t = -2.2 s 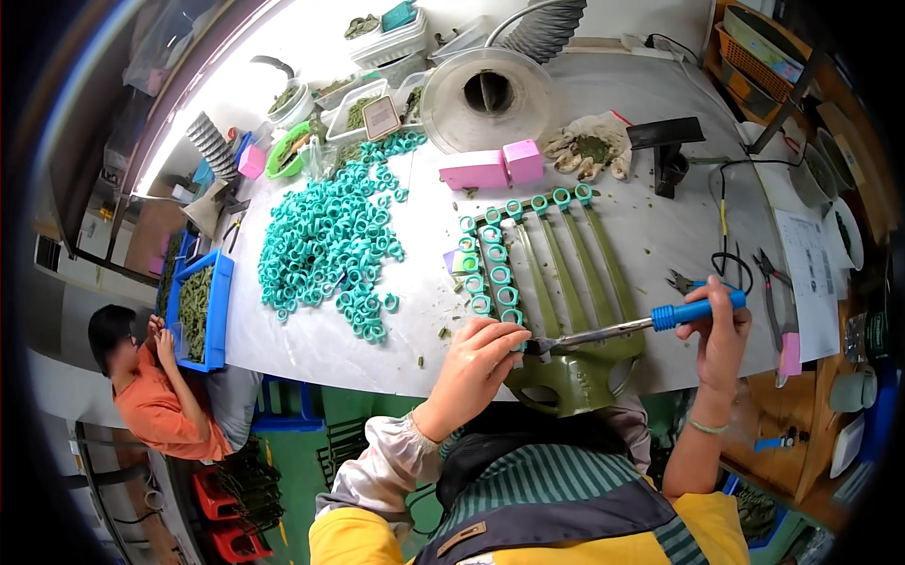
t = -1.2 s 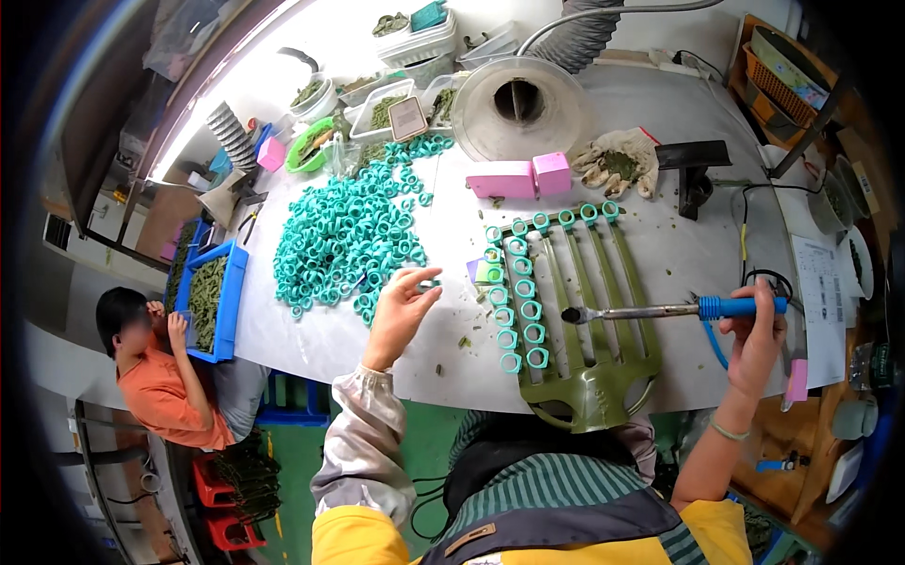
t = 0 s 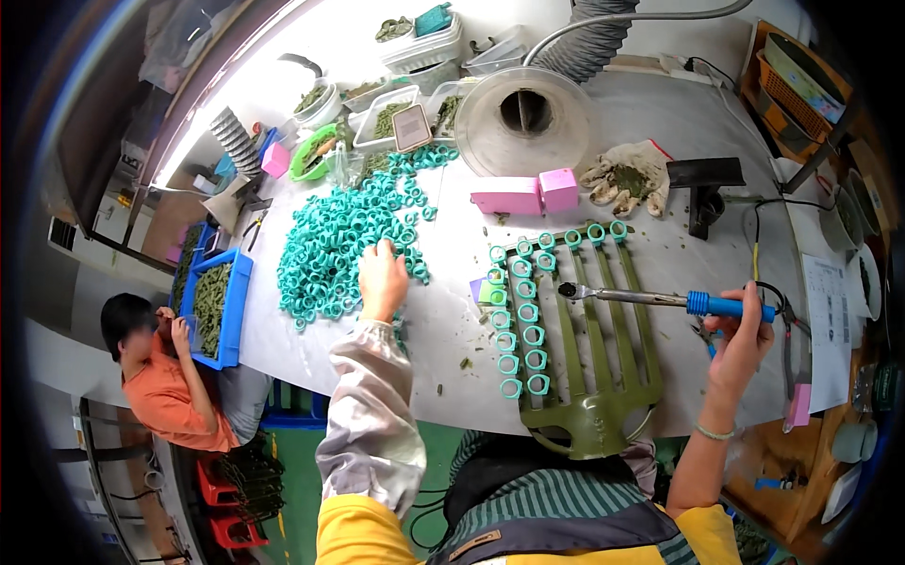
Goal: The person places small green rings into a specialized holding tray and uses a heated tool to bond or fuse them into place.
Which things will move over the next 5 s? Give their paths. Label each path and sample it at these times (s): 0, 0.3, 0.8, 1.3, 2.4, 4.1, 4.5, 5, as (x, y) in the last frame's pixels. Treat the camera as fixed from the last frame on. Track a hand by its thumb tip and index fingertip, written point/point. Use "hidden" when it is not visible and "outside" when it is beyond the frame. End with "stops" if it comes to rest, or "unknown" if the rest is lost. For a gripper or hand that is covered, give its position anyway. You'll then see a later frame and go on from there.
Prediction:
blue-handled soldering iron: (696, 302) (699, 305) (705, 306) (674, 299) (695, 322) (709, 340) (686, 337) (706, 350)
small green ring: hidden (408, 254) (463, 251) (553, 283) stops
small green ring: hidden hidden hidden hidden (527, 306) (555, 304) stops
small green ring: hidden hidden hidden hidden hidden (530, 327) (561, 331) (557, 328)
left hand: (401, 257)/(393, 247) (412, 256)/(409, 259) (465, 262)/(463, 238) (551, 292)/(561, 274) (532, 317)/(539, 297) (526, 339)/(534, 317) (559, 342)/(567, 321) (406, 306)/(390, 312)
right hand: (751, 288)/(730, 301) (756, 289)/(735, 302) (761, 292)/(738, 304) (728, 288)/(703, 298) (752, 302)/(729, 315) (767, 319)/(743, 334) (745, 318)/(720, 331) (767, 324)/(743, 341)

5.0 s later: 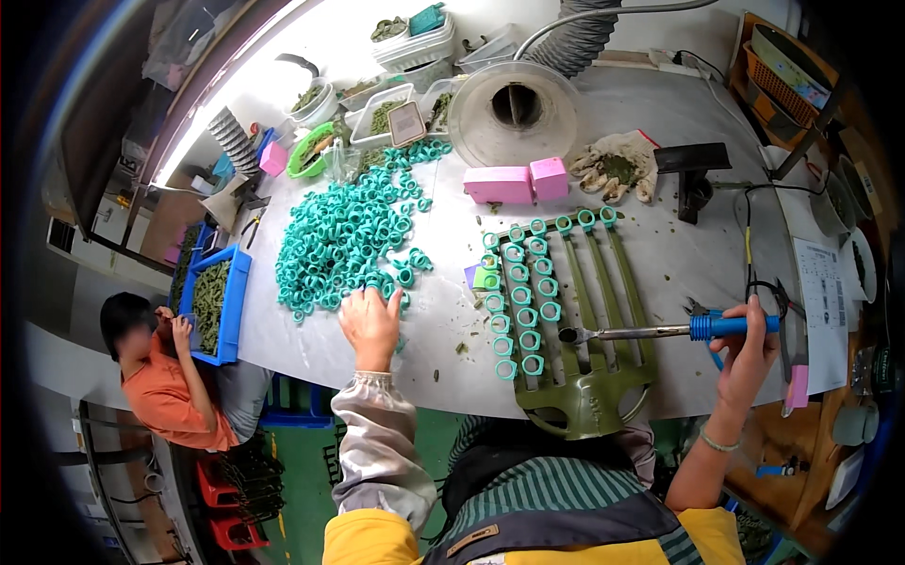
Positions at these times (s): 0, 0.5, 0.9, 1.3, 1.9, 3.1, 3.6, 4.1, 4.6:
blue-handled soldering iron: (699, 328) (707, 333) (686, 329) (708, 338) (713, 345) (731, 327) (723, 310) (680, 275) (703, 294)
small green ring: hidden (525, 321) (560, 337) (552, 335) stops
small green ring: hidden hidden hidden hidden (534, 359) (553, 359) stops
small green ring: hidden hidden hidden hidden hidden hidden (441, 269) (563, 246) (562, 244)
left hand: (400, 297)/(385, 302) (515, 337)/(524, 313) (555, 347)/(566, 326) (438, 293)/(430, 284) (533, 369)/(546, 348) (437, 265)/(429, 259) (456, 273)/(451, 262) (560, 255)/(568, 237) (457, 235)/(459, 227)
right hand: (758, 300)/(735, 318) (764, 306)/(741, 322) (744, 303)/(721, 320) (766, 308)/(745, 324) (770, 315)/(748, 332) (789, 311)/(768, 320) (781, 294)/(759, 306) (731, 268)/(708, 275) (757, 281)/(736, 291)

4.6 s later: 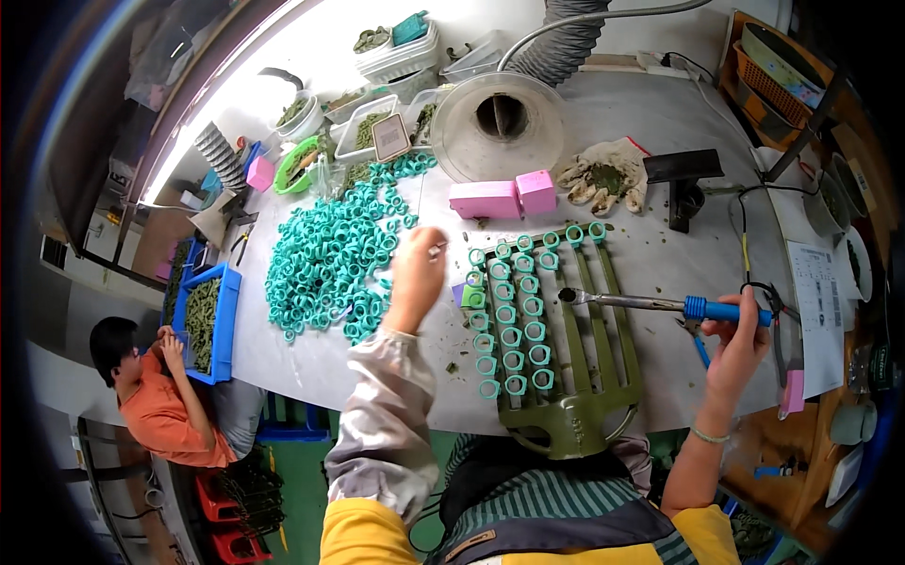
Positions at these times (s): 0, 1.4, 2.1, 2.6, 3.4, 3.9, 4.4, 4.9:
blue-handled soldering iron: (693, 307) (684, 307) (695, 320) (701, 323) (707, 330) (706, 331) (695, 333) (714, 344)
small green ring: hidden hidden hidden (434, 272) (562, 303) stops
small green ring: hidden hidden hidden hidden hidden (395, 297) (561, 325) (563, 327)
left hand: (442, 254)/(443, 245) (551, 291)/(558, 270) (390, 275)/(391, 261) (441, 282)/(444, 263) (547, 310)/(556, 288) (407, 304)/(401, 290) (556, 336)/(567, 315) (496, 287)/(494, 276)
right hand: (749, 292)/(727, 302) (739, 295)/(715, 303) (754, 301)/(731, 313) (758, 305)/(735, 317) (763, 311)/(740, 323) (766, 312)/(742, 326) (752, 314)/(728, 329) (772, 323)/(749, 335)

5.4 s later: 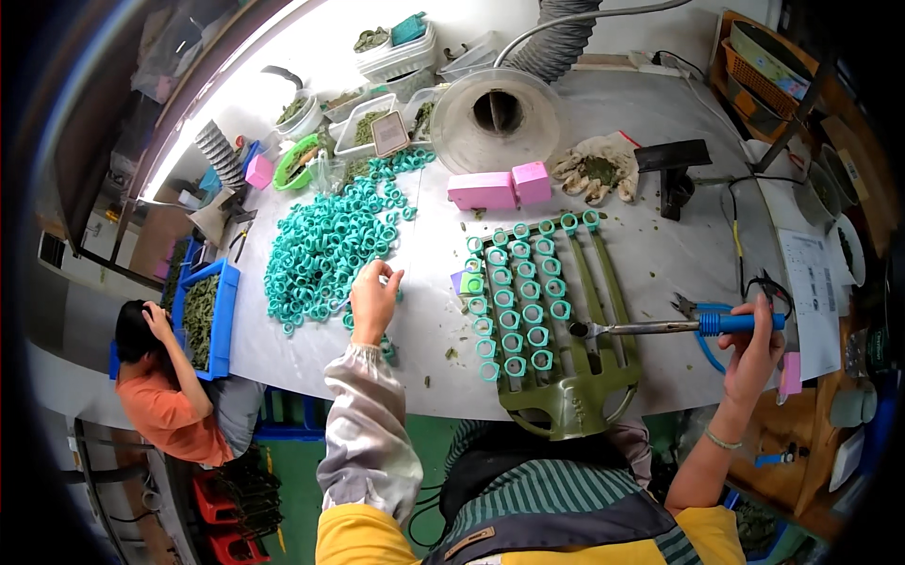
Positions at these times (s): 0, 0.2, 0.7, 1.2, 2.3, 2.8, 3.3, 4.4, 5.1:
blue-handled soldering iron: (708, 323) (711, 327) (705, 333) (707, 334) (701, 341) (732, 341) (735, 319) (736, 305) (704, 279)
small green ring: (392, 278) (437, 286) (555, 335) (564, 336) hidden (565, 333) stops
small green ring: hidden hidden hidden hidden hidden hidden hidden (393, 253) (557, 244)
left hand: (399, 274)/(385, 277) (444, 293)/(442, 283) (554, 347)/(568, 327) (564, 347)/(574, 326) (569, 369)/(581, 347) (491, 316)/(496, 295) (394, 309)/(395, 298) (392, 263)/(393, 252) (558, 258)/(565, 240)
right hand: (764, 301)/(742, 316) (766, 303)/(745, 317) (761, 308)/(740, 324) (763, 310)/(742, 324) (757, 310)/(734, 329) (787, 313)/(765, 329) (788, 300)/(768, 314) (790, 288)/(770, 299) (757, 270)/(733, 278)

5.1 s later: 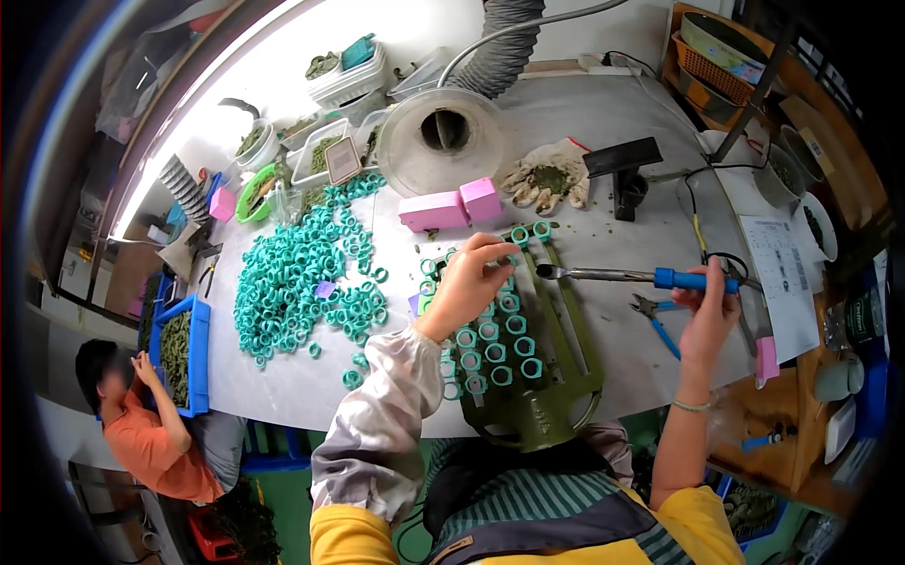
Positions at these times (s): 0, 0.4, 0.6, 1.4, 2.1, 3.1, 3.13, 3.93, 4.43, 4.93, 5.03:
blue-handled soldering iron: (663, 278) (636, 270) (660, 279) (664, 289) (676, 297) (675, 301) (676, 302) (662, 301) (685, 311) stops
small green ring: hidden hidden hidden (506, 272) (527, 273) stops
small green ring: hidden hidden hidden hidden hidden (349, 299) (350, 299) (540, 296) stops
small green ring: hidden hidden hidden hidden hidden hidden hidden hidden hidden (449, 290) (509, 309)
left hand: (513, 272)/(518, 253) (520, 266)/(525, 248) (512, 259)/(518, 241) (505, 282)/(514, 263) (452, 258)/(450, 251) (365, 300)/(360, 294) (365, 299)/(361, 292) (534, 308)/(543, 285) (442, 271)/(440, 256) (451, 303)/(452, 279) (505, 325)/(515, 301)
right hand: (718, 263)/(694, 273) (690, 257)/(668, 267) (715, 265)/(692, 276) (718, 271)/(695, 283) (730, 277)/(709, 290) (734, 281)/(711, 295) (734, 281)/(711, 296) (717, 282)/(692, 298) (741, 289)/(718, 302) stops

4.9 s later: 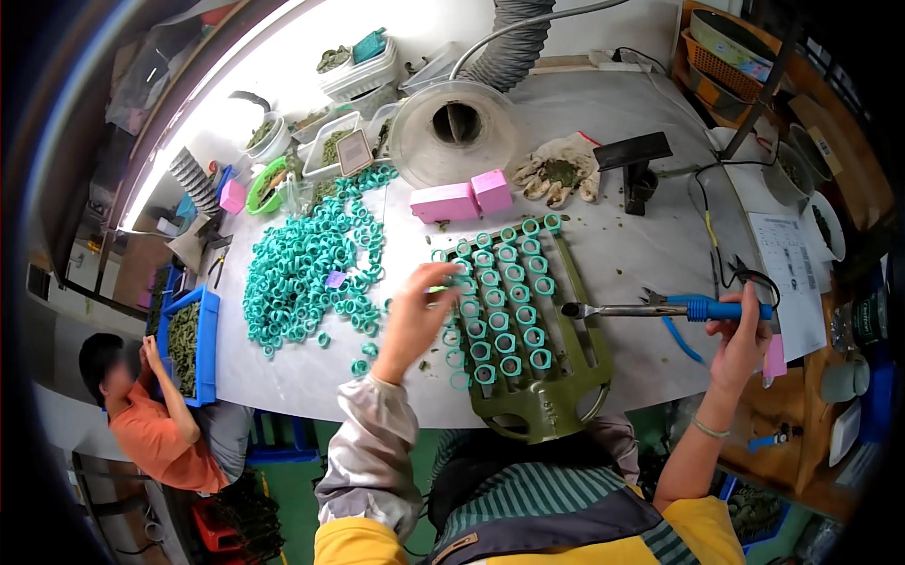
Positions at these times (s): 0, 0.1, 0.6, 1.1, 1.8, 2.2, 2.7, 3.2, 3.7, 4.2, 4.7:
blue-handled soldering iron: (696, 309) (692, 309) (690, 311) (700, 316) (691, 322) (711, 328) (708, 329) (707, 335) (723, 332) (733, 314) (726, 305)
small green ring: (457, 281) (517, 300) (551, 308) (550, 305) (550, 305) (550, 305) (550, 305) (550, 305) (550, 305) (548, 309) (542, 308)
small green ring: hidden hidden hidden (387, 304) (560, 331) (562, 328) (557, 326) (557, 326) (557, 326) (553, 332) (548, 331)
small green ring: hidden hidden hidden hidden hidden hidden (358, 302) (556, 349) (561, 349) (558, 353) (554, 354)
left hand: (458, 294)/(460, 270) (512, 316)/(522, 292) (550, 321)/(559, 300) (388, 314)/(385, 296) (558, 341)/(569, 320) (559, 338)/(569, 316) (368, 315)/(372, 306) (551, 366)/(566, 342) (569, 367)/(577, 341) (508, 402)/(508, 378) (385, 326)/(373, 326)
right hand: (752, 288)/(729, 302) (749, 287)/(726, 300) (745, 288)/(721, 304) (757, 289)/(734, 306) (746, 297)/(725, 311) (765, 300)/(744, 315) (767, 300)/(744, 314) (764, 302)/(742, 319) (776, 306)/(754, 319) (782, 301)/(762, 309) (777, 293)/(757, 302)

